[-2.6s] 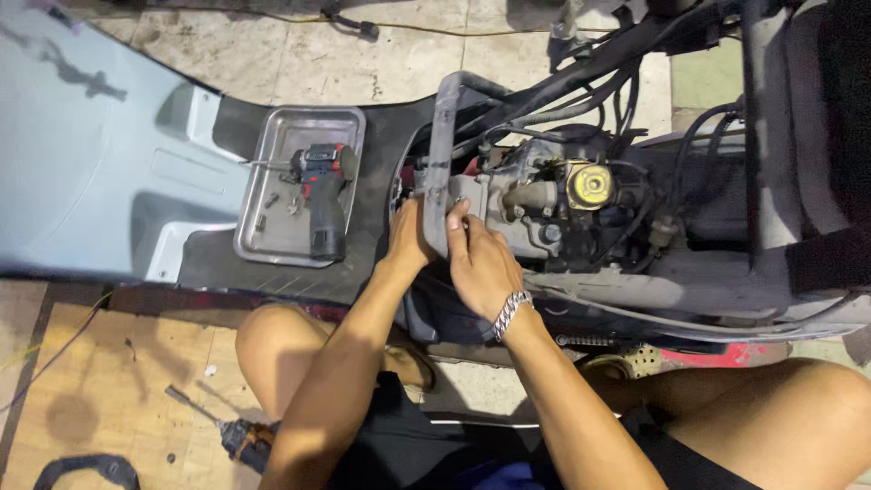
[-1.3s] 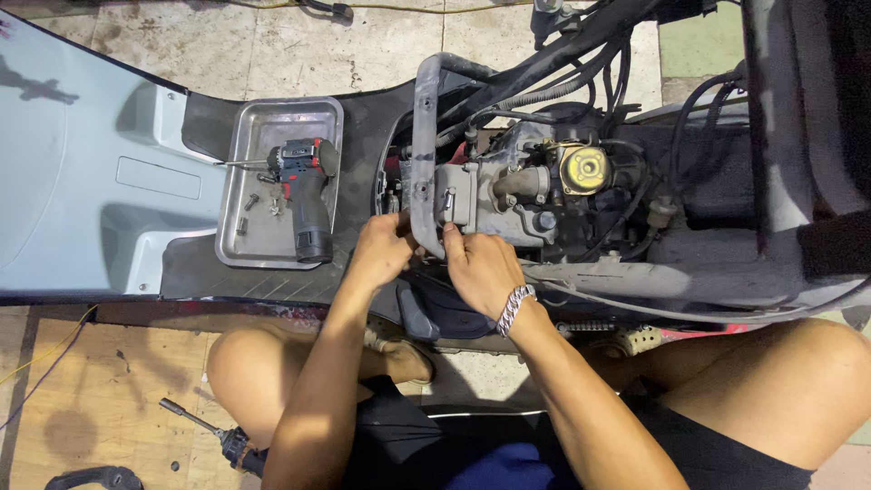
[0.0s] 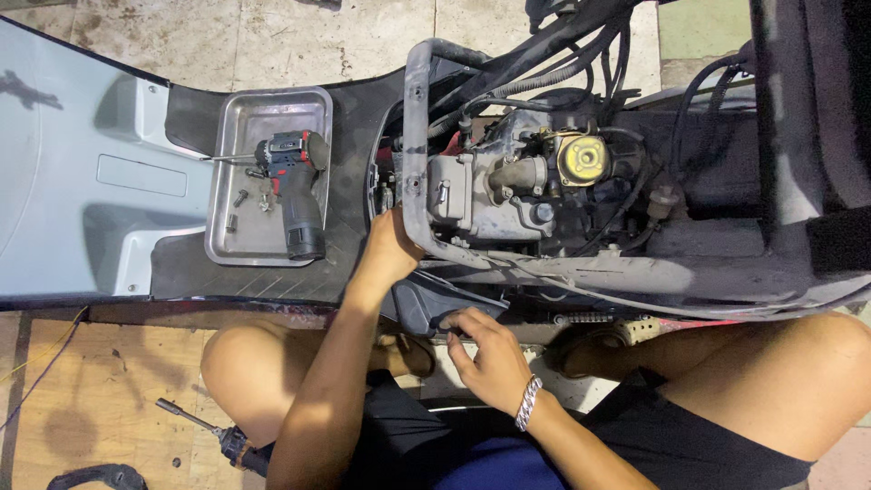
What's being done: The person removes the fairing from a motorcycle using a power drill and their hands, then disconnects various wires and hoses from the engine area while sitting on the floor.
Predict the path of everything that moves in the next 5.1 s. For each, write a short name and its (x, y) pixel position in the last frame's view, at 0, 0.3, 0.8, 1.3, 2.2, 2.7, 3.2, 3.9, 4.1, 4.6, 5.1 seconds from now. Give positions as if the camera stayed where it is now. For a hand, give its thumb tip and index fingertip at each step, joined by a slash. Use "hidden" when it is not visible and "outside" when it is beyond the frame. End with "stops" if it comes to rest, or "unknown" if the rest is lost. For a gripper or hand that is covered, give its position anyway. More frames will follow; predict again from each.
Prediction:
left hand: (431, 228)/(424, 216) (419, 232)/(416, 228) (429, 246)/(428, 229) (447, 246)/(439, 239) (445, 237)/(433, 230) (412, 231)/(409, 221) (379, 247)/(367, 238) (404, 242)/(402, 234) (405, 244)/(403, 235) (401, 256)/(401, 242) (374, 243)/(372, 232)
right hand: (451, 336)/(446, 326) (502, 309)/(500, 292) (521, 280)/(516, 263) (518, 275)/(517, 267) (532, 295)/(543, 305) (507, 318)/(510, 307) (447, 392)/(472, 408) (403, 376)/(407, 365) (410, 361)/(421, 346) (409, 320)/(422, 313) (409, 315)/(426, 309)

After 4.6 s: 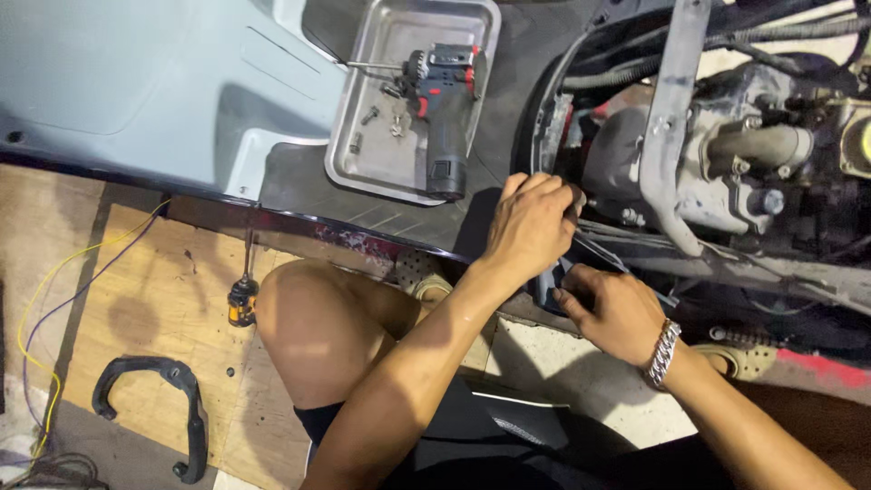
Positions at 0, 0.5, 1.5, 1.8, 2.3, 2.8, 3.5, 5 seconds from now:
left hand: (566, 220)/(571, 203) (552, 197)/(554, 183) (558, 211)/(562, 194) (556, 213)/(562, 196) (567, 210)/(566, 197) (570, 207)/(570, 195) (575, 207)/(573, 193) (641, 111)/(652, 93)
right hand: (557, 296)/(569, 290) (555, 290)/(572, 287) (550, 282)/(569, 282) (552, 284)/(569, 278) (552, 288)/(570, 282) (552, 286)/(570, 282) (552, 284)/(567, 276) (651, 81)/(668, 101)

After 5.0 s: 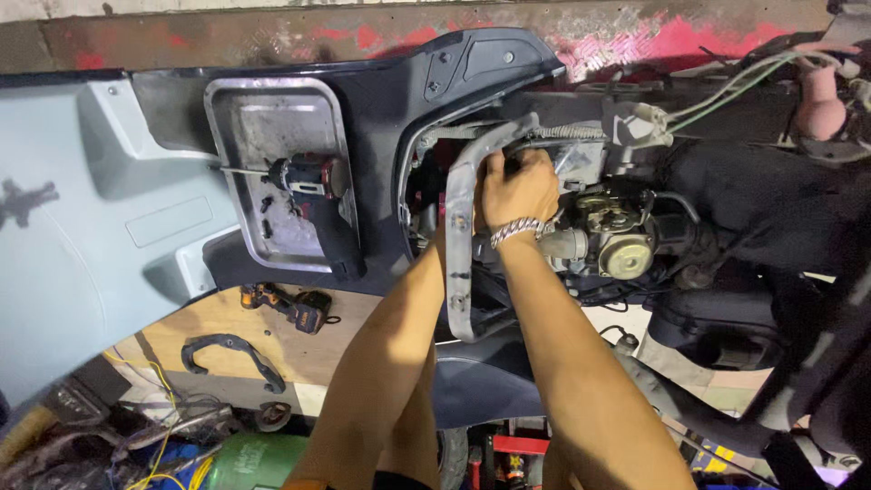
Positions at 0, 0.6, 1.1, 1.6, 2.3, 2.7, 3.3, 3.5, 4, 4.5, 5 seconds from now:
left hand: (496, 164)/(505, 138) (492, 153)/(499, 143) (472, 222)/(457, 181) (444, 260)/(434, 247) (449, 290)/(443, 277) (458, 293)/(454, 280) (464, 301)/(459, 292) (464, 302)/(460, 294) (467, 309)/(459, 299) (500, 401)/(485, 385) (387, 303)/(353, 299)
right hand: (493, 153)/(513, 162) (501, 147)/(510, 156) (588, 205)/(563, 208) (660, 290)/(676, 273) (580, 338)/(596, 309) (575, 346)/(587, 314) (535, 354)/(544, 319) (537, 351)/(547, 316) (533, 367)/(542, 336) (574, 426)/(570, 388) (496, 450)/(489, 414)

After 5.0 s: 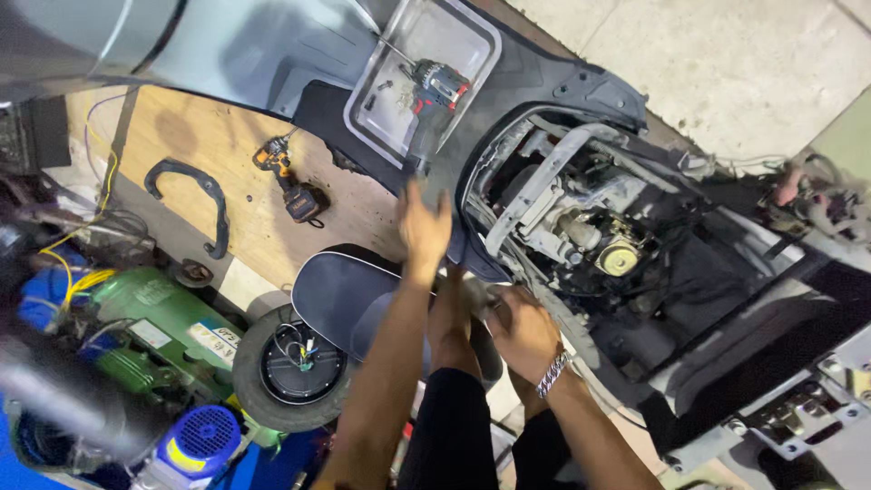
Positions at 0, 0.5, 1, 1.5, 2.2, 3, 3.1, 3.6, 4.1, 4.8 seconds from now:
grey and red cordless drill: (435, 101) (439, 113) (588, 374) (610, 336) (603, 335) (615, 317) (615, 317) (622, 327) (630, 356) (619, 350)
left hand: (446, 196)/(422, 180) (440, 170)/(425, 152) (536, 323)/(536, 316) (566, 273)/(567, 266) (569, 273)/(566, 267) (534, 257)/(538, 258) (534, 256)/(538, 252) (533, 240)/(540, 246) (551, 236)/(549, 245) (555, 286)/(557, 279)
right hand: (488, 310)/(492, 289) (485, 256)/(494, 242) (551, 361)/(557, 357) (575, 321)/(580, 318) (568, 321)/(576, 317) (576, 318)/(583, 313) (576, 319)/(584, 318) (581, 326)/(586, 321) (588, 355)/(592, 348) (581, 340)/(584, 335)

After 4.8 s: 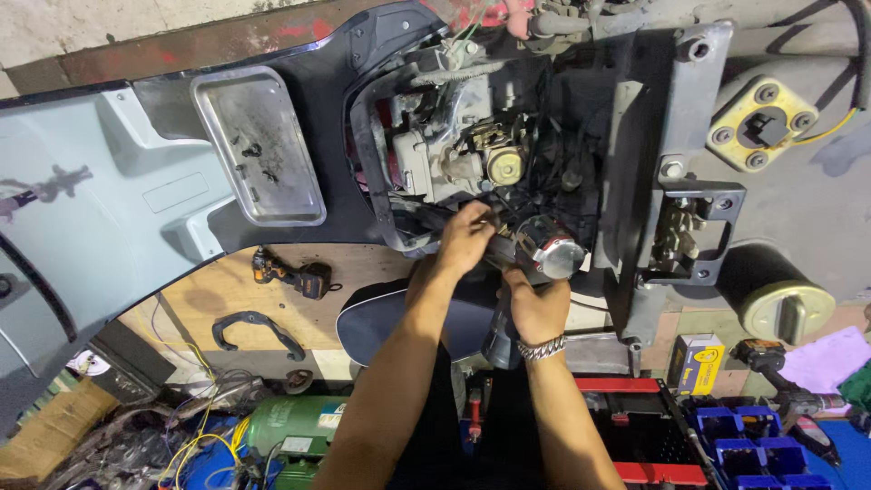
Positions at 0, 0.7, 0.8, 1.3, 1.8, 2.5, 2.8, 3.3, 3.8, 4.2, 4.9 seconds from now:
grey and red cordless drill: (542, 259) (546, 257) (547, 254) (549, 256) (547, 257) (557, 281) (555, 279) (495, 309) (544, 338) (572, 352) (553, 325)
small round-capped metal engine part: hidden hidden hidden hidden hidden hidden hidden hidden hidden (487, 196) (310, 185)
left hand: (489, 222)/(490, 213) (494, 225)/(487, 218) (483, 211)/(475, 210) (488, 196)/(485, 195) (494, 189)/(496, 190) (491, 208)/(491, 210) (485, 211)/(482, 212) (301, 189)/(300, 190) (439, 245)/(430, 235) (494, 204)/(491, 202) (316, 198)/(309, 195)
right hand: (511, 270)/(515, 261) (511, 263)/(511, 256) (510, 260)/(512, 254) (514, 264)/(516, 259) (513, 268)/(515, 260) (523, 296)/(529, 284) (520, 296)/(522, 288) (447, 327)/(450, 312) (496, 351)/(502, 337) (523, 362)/(525, 351) (516, 347)/(515, 336)

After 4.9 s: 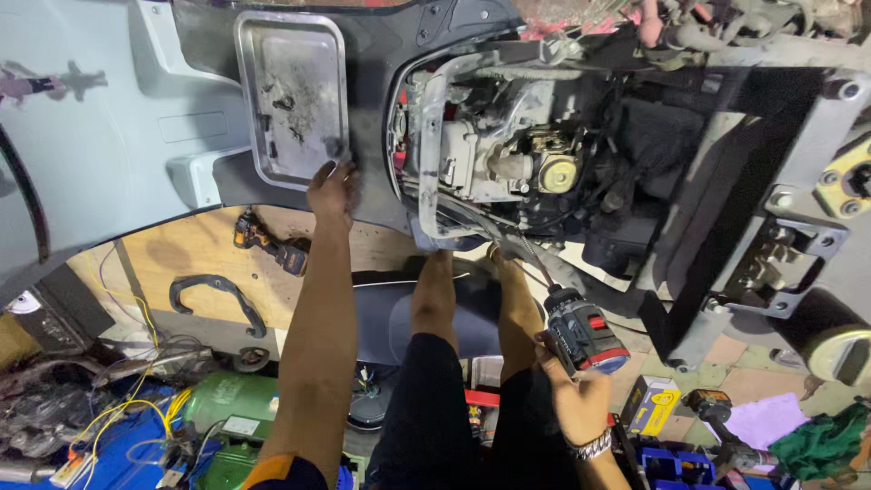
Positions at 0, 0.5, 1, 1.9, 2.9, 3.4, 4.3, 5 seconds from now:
grey and red cordless drill: (580, 338) (536, 341) (542, 306) (437, 309) (354, 180) stops
orange and black impact driver: (268, 242) (268, 242) (268, 242) (268, 242) (268, 242) (270, 245) (445, 335) (560, 310)
small round-capped metal engine part: (336, 152) (299, 126) stops
left hand: (344, 166)/(334, 162) (410, 242)/(411, 233) (441, 234)/(443, 225) (427, 326)/(408, 261) (315, 215)/(300, 216) (309, 249)/(278, 273) (386, 409)/(403, 399) (521, 217)/(521, 229)
right hand: (542, 353)/(541, 342) (496, 354)/(502, 338) (500, 321)/(502, 310) (449, 317)/(443, 289) (370, 287)/(367, 259) (305, 295)/(296, 274) (449, 358)/(423, 369) (521, 319)/(519, 322)

